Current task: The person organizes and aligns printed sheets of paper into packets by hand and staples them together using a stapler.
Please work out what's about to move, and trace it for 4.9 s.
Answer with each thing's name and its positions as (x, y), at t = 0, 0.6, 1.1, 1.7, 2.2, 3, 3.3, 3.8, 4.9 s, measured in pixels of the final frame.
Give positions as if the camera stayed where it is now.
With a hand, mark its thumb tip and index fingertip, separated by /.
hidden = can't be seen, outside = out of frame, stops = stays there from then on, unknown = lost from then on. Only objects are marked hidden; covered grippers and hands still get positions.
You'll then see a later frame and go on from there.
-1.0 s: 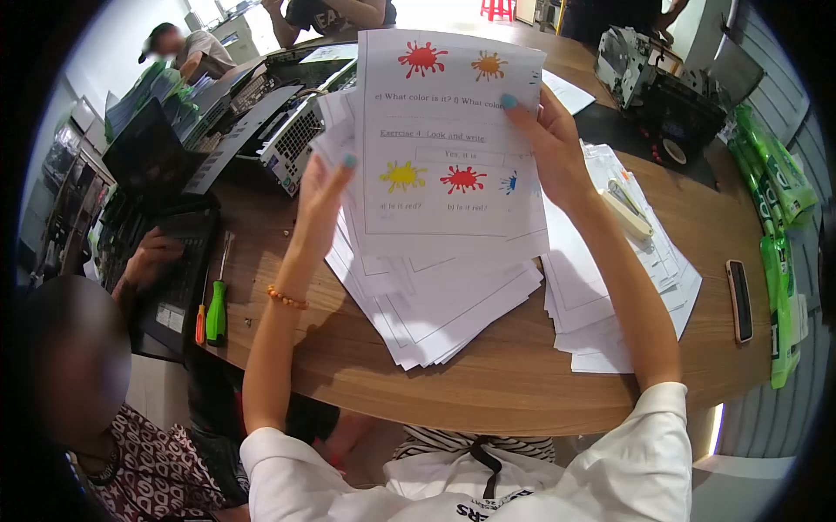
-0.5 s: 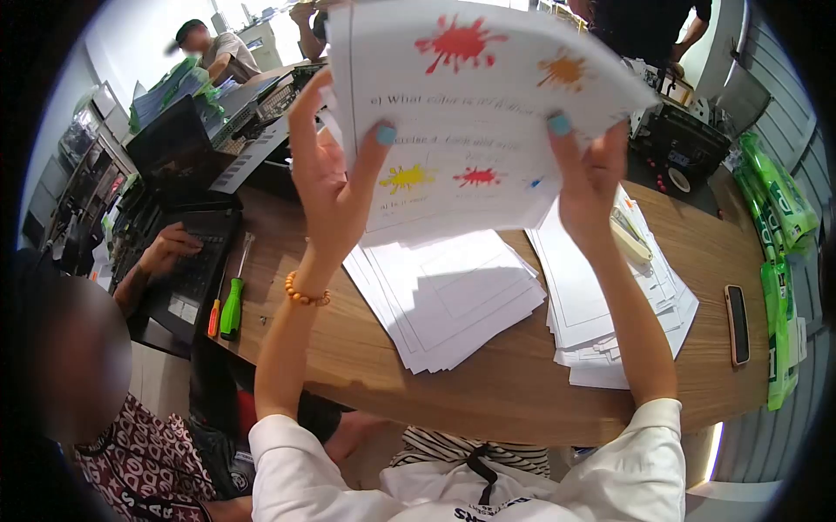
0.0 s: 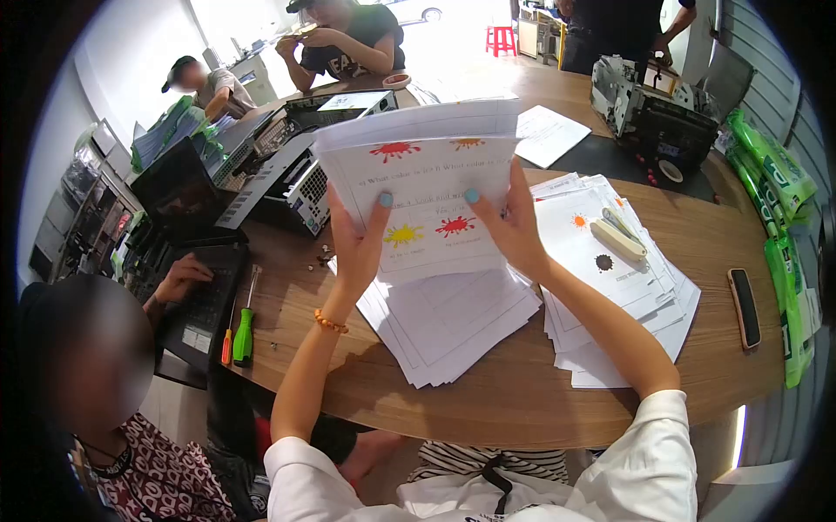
packet of worksheets with colored paint splats: (428, 198) (419, 187) (464, 259) (476, 292) stops
left hand: (381, 197)/(351, 163) (381, 201)/(348, 163) (393, 202)/(359, 168) (435, 240)/(434, 226) (432, 235)/(433, 223) (433, 238)/(431, 209) (432, 236)/(426, 209) (430, 235)/(428, 229) (430, 236)/(425, 216)
right hand: (469, 188)/(480, 163) (460, 191)/(465, 170) (480, 228)/(467, 224) (461, 222)/(463, 216) (465, 214)/(462, 207) (463, 218)/(462, 209) (465, 219)/(464, 218) (461, 214)/(463, 207) (466, 217)/(468, 217)

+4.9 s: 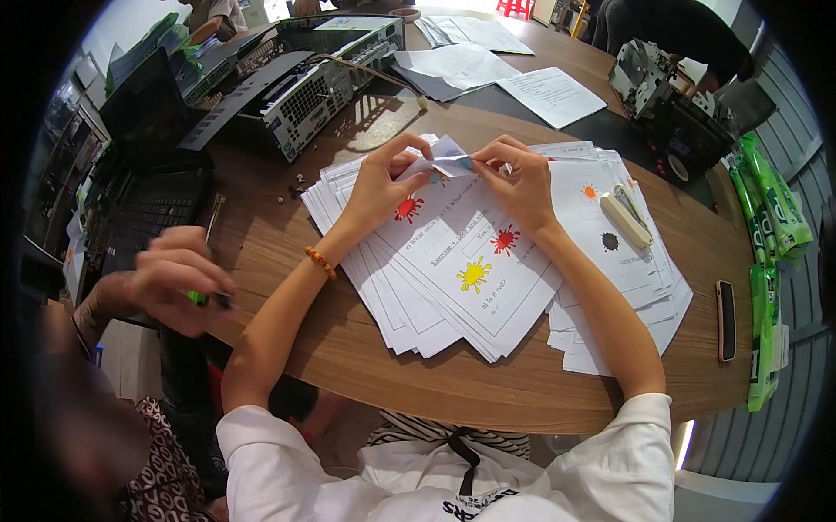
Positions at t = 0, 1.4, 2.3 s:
left hand: (429, 177)/(426, 154) (502, 288)/(508, 266) (498, 274)/(508, 249)

